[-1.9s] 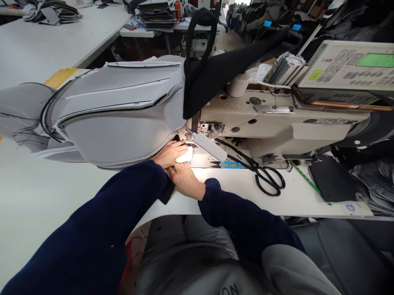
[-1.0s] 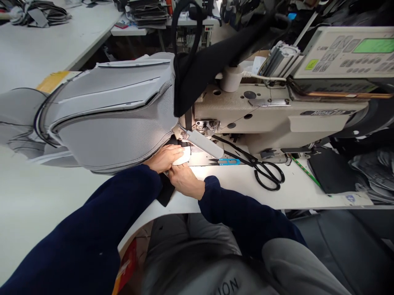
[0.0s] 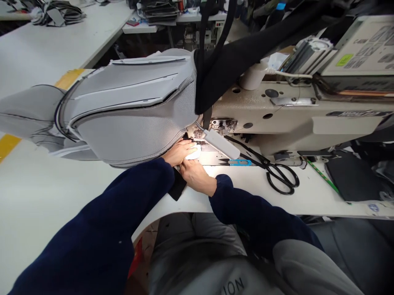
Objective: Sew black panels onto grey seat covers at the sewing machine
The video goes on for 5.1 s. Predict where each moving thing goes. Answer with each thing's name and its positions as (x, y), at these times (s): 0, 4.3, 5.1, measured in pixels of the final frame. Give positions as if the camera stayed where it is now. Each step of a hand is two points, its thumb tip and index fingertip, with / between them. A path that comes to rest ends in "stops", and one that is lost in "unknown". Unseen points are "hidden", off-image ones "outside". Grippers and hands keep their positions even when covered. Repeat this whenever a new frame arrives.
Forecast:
grey and black seat cover: (129, 108) (124, 105) (98, 116)

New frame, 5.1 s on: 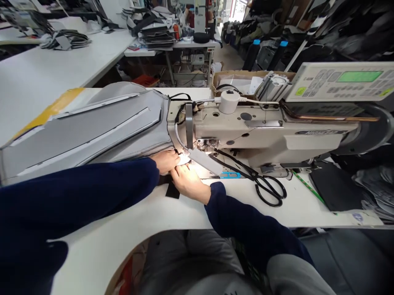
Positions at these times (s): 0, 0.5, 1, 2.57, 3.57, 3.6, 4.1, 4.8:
grey and black seat cover: (92, 135) (109, 138) (75, 172) (83, 168) (79, 169) (79, 169) (80, 171) (78, 194)
right hand: (175, 176)/(173, 169) (180, 176)/(173, 173) (186, 183)/(185, 182) (189, 184)/(189, 185) (193, 177)/(193, 178) (193, 179)/(193, 179) (186, 188)/(186, 180) (190, 182)/(191, 180)

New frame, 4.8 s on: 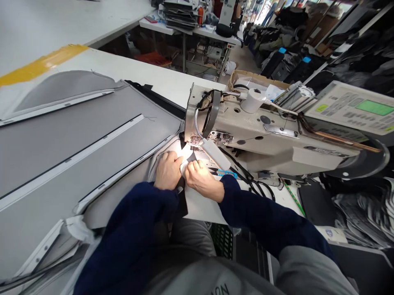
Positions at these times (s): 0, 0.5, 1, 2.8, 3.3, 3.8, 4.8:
grey and black seat cover: (71, 160) (90, 119) (88, 117) (91, 123) (85, 122) (75, 114) (27, 152)
left hand: (182, 161)/(184, 160) (182, 149)/(184, 154) (185, 161)/(183, 161) (190, 160)/(191, 159) (191, 157)/(190, 158) (140, 120)/(126, 111) (102, 129)/(96, 129)
right hand: (189, 174)/(189, 172) (181, 171)/(180, 172) (185, 171)/(184, 170) (184, 177)/(182, 167) (180, 176)/(183, 179) (187, 172)/(185, 174) (140, 85)/(148, 89)

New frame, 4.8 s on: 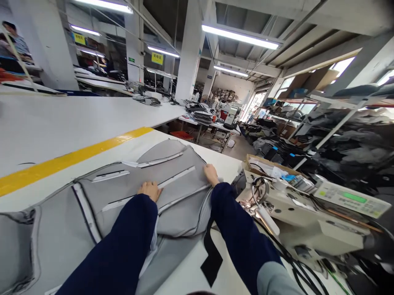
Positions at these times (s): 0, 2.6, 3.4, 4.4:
grey and black seat cover: (114, 201) (180, 179) (175, 191) (175, 193)
left hand: (161, 187)/(155, 186) (216, 228)/(222, 226) (221, 224)/(221, 223) (216, 221)/(220, 223)
right hand: (201, 163)/(203, 165) (216, 243)/(209, 237) (235, 258)/(229, 255) (230, 254)/(224, 246)

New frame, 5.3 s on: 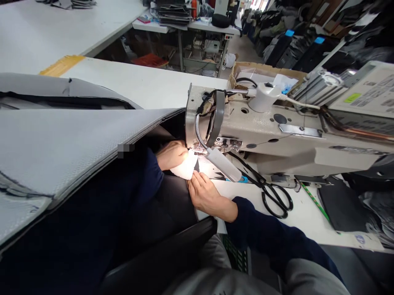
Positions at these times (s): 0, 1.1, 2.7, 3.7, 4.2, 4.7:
grey and black seat cover: (77, 152) (77, 154) (78, 162) (83, 164) (85, 171) (89, 179)
left hand: (188, 154)/(185, 159) (187, 151)/(188, 152) unknown
right hand: (192, 190)/(188, 179) (194, 197)/(185, 186) (193, 188)/(185, 178) (191, 210)/(187, 188) (194, 186)/(187, 182) (196, 182)/(193, 173)

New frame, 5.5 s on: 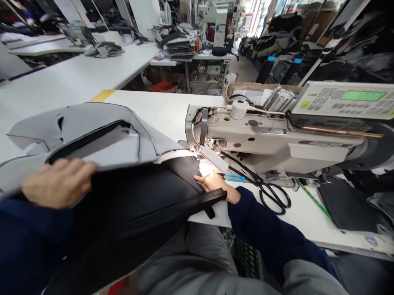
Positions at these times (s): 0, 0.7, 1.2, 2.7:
grey and black seat cover: (108, 176) (90, 194) (93, 181) (105, 175)
left hand: (92, 174)/(92, 171) (117, 209)/(125, 202) (176, 168)/(172, 167) (192, 163)/(192, 164)

